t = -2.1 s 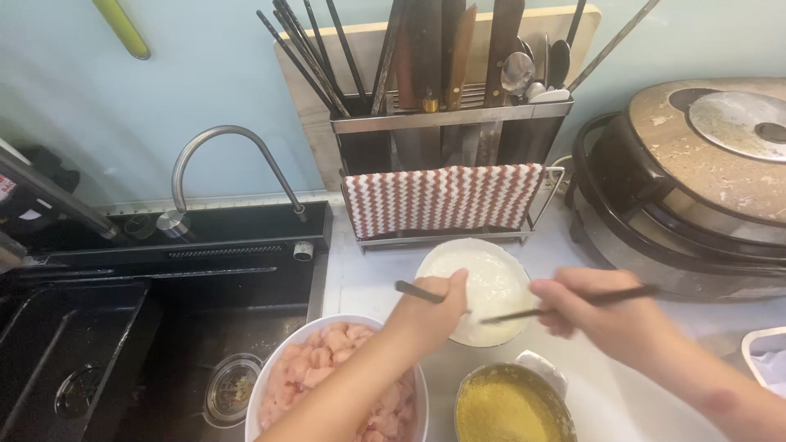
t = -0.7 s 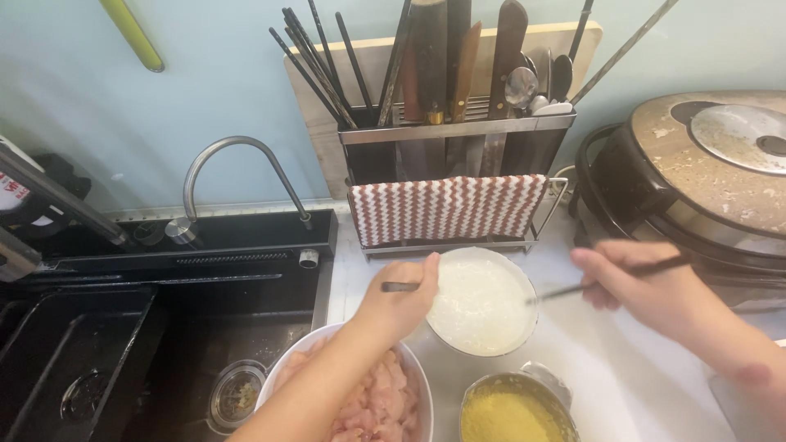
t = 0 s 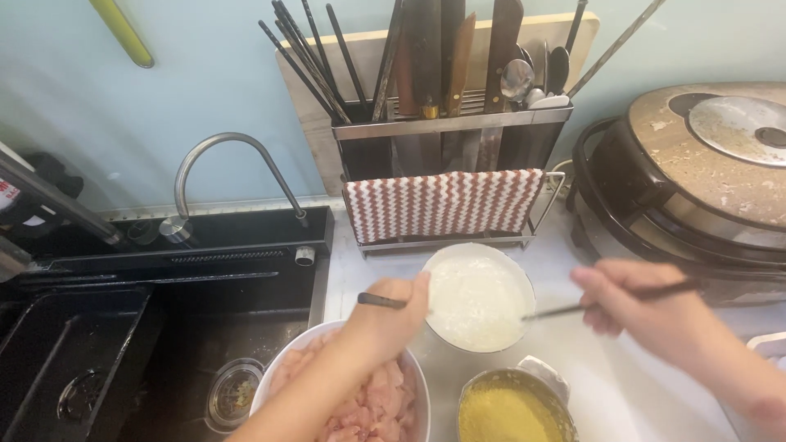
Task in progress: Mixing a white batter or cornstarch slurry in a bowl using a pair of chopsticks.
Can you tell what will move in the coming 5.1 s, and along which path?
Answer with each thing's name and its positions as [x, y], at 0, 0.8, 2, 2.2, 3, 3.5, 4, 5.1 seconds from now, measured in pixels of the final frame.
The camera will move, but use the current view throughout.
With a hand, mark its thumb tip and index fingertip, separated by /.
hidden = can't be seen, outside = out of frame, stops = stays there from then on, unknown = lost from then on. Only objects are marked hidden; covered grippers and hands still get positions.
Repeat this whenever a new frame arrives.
black chopstick: [397, 304] [414, 305] [421, 246] [448, 243] [445, 274] [440, 294] [410, 293] [437, 265]
black chopstick: [610, 301] [593, 271] [570, 220] [543, 207] [543, 260] [550, 291] [578, 294] [551, 256]
left hand: [427, 275]/[421, 311] [442, 273]/[426, 307] [445, 225]/[434, 265] [468, 223]/[456, 258] [471, 246]/[462, 279] [467, 267]/[456, 301] [439, 269]/[433, 311] [457, 235]/[451, 271]
right hand: [581, 279]/[590, 307] [560, 252]/[573, 278] [553, 191]/[556, 218] [519, 181]/[519, 209] [521, 241]/[527, 264] [523, 270]/[530, 299] [546, 269]/[561, 298] [540, 237]/[540, 256]

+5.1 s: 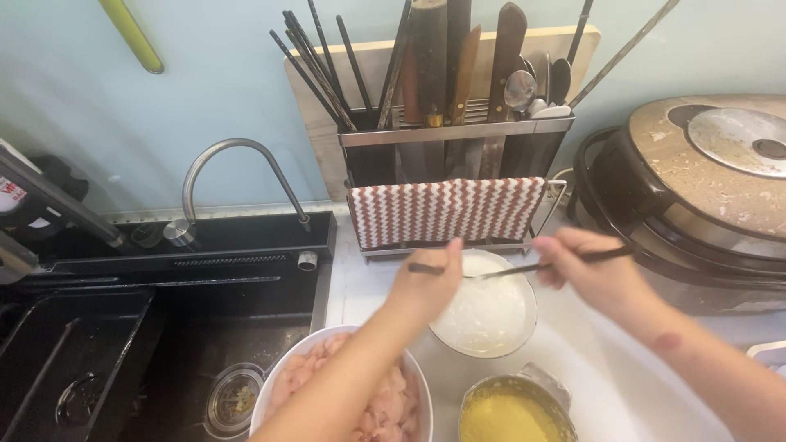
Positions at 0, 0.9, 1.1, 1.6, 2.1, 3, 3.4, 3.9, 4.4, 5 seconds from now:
black chopstick: [438, 271] [401, 296] [434, 301] [411, 277] [409, 315] [408, 307] [422, 269] [441, 283] [452, 316] [422, 297]
black chopstick: [553, 264] [607, 289] [561, 313] [597, 254] [622, 282] [604, 294] [575, 255] [556, 270] [560, 332] [601, 268]
left hand: [459, 242]/[453, 277] [431, 269]/[427, 309] [462, 277]/[454, 320] [440, 254]/[420, 289] [443, 288]/[431, 325] [439, 280]/[434, 319] [446, 244]/[438, 273] [464, 254]/[453, 291] [478, 286]/[477, 322] [448, 272]/[429, 300]
right hand: [541, 245]/[541, 263] [581, 259]/[592, 291] [535, 285]/[544, 320] [568, 236]/[584, 265] [597, 256]/[612, 279] [583, 256]/[591, 287] [564, 228]/[566, 255] [544, 248]/[542, 271] [528, 306]/[535, 338] [573, 246]/[586, 275]

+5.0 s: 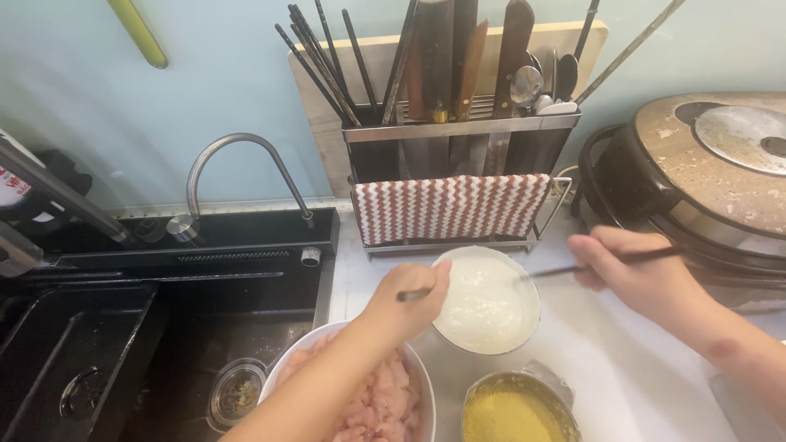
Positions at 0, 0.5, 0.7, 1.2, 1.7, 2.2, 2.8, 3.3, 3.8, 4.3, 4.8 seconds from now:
black chopstick: [422, 292] [457, 321] [454, 310] [436, 311] [420, 318] [427, 258] [447, 293] [423, 307] [431, 259] [447, 315] [407, 281]
black chopstick: [602, 264] [586, 321] [567, 300] [564, 307] [582, 310] [578, 227] [547, 281] [581, 302] [586, 213] [571, 316] [600, 280]
left hand: [449, 267]/[430, 296] [488, 291]/[476, 333] [483, 277]/[472, 311] [465, 281]/[457, 320] [455, 290]/[448, 330] [453, 234]/[438, 268] [478, 270]/[471, 291] [454, 283]/[444, 319] [461, 236]/[436, 268] [479, 289]/[465, 322] [435, 258]/[431, 291]
right hand: [574, 242]/[587, 270] [562, 291]/[568, 321] [541, 287]/[540, 303] [544, 282]/[543, 310] [554, 283]/[559, 314] [556, 203]/[552, 226] [519, 262]/[523, 287] [547, 271]/[559, 305] [566, 183]/[555, 201] [539, 286]/[548, 322] [582, 246]/[590, 279]

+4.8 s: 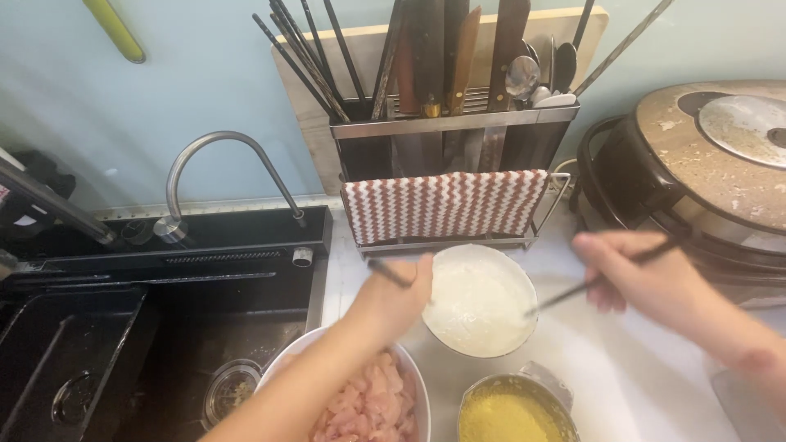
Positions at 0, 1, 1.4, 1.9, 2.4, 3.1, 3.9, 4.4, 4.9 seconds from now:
black chopstick: [402, 282] [410, 309] [411, 256] [402, 244] [431, 269] [405, 270] [397, 333] [454, 341] [425, 277]
black chopstick: [603, 279] [618, 303] [619, 221] [608, 212] [561, 261] [608, 258] [627, 308] [589, 353] [591, 241]
left hand: [431, 258]/[427, 292] [443, 284]/[428, 325] [439, 240]/[422, 275] [431, 226]/[419, 261] [455, 242]/[450, 263] [432, 243]/[424, 276] [434, 299]/[418, 341] [490, 306]/[477, 347] [454, 253]/[442, 281]
right hand: [584, 244]/[592, 278] [582, 269]/[596, 304] [590, 191]/[589, 217] [586, 181]/[589, 215] [548, 235]/[544, 259] [582, 225]/[590, 263] [595, 279]/[608, 311] [546, 330]/[563, 359] [575, 213]/[575, 242]

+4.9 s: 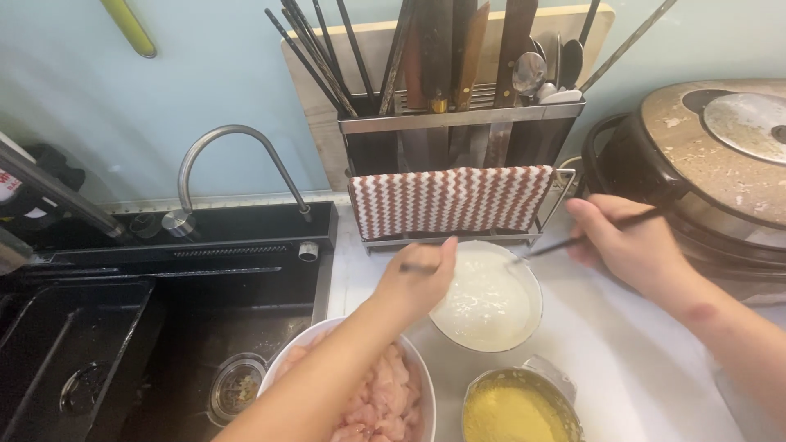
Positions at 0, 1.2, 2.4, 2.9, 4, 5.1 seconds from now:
black chopstick: [426, 269] [432, 304] [404, 281] [422, 255] [439, 249] [450, 226]
black chopstick: [591, 235] [568, 293] [613, 262] [593, 241] [569, 230] [561, 191]
left hand: [455, 245]/[444, 274] [462, 274]/[456, 313] [435, 256]/[419, 289] [445, 229]/[435, 265] [469, 221]/[457, 259] [472, 206]/[458, 242]
right hand: [575, 206]/[575, 235] [542, 270]/[544, 299] [584, 230]/[597, 263] [569, 217]/[572, 246] [549, 199]/[547, 231] [546, 157]/[544, 185]

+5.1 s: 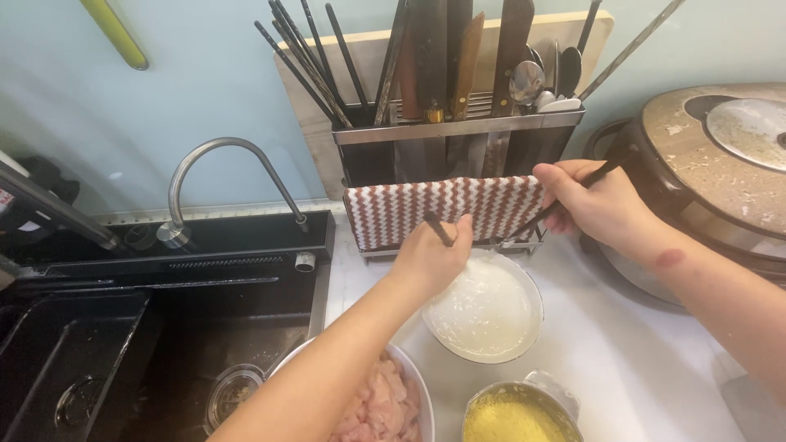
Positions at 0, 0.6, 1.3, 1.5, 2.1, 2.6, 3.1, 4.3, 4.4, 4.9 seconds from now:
black chopstick: [446, 239] [420, 313] [446, 309] [459, 268] [528, 286] [573, 204] [550, 343] [595, 262] [575, 296] [598, 295]
black chopstick: [560, 204] [591, 312] [566, 311] [554, 274] [535, 291] [578, 209] [554, 350] [601, 271] [582, 306] [601, 306]
left hand: [469, 220]/[454, 256] [451, 292]/[442, 331] [475, 285]/[466, 315] [477, 252]/[472, 274] [414, 272]/[419, 274] [425, 281]/[431, 297] [423, 280]/[430, 299] [423, 282]/[436, 294] stops
right hand: [545, 169]/[543, 197] [560, 278]/[575, 314] [539, 286]/[544, 313] [528, 259]/[536, 275] [494, 263]/[513, 290] [556, 176]/[557, 199] [505, 321]/[526, 340] [565, 246]/[573, 263] [565, 282]/[574, 285] [561, 299]/[571, 301]

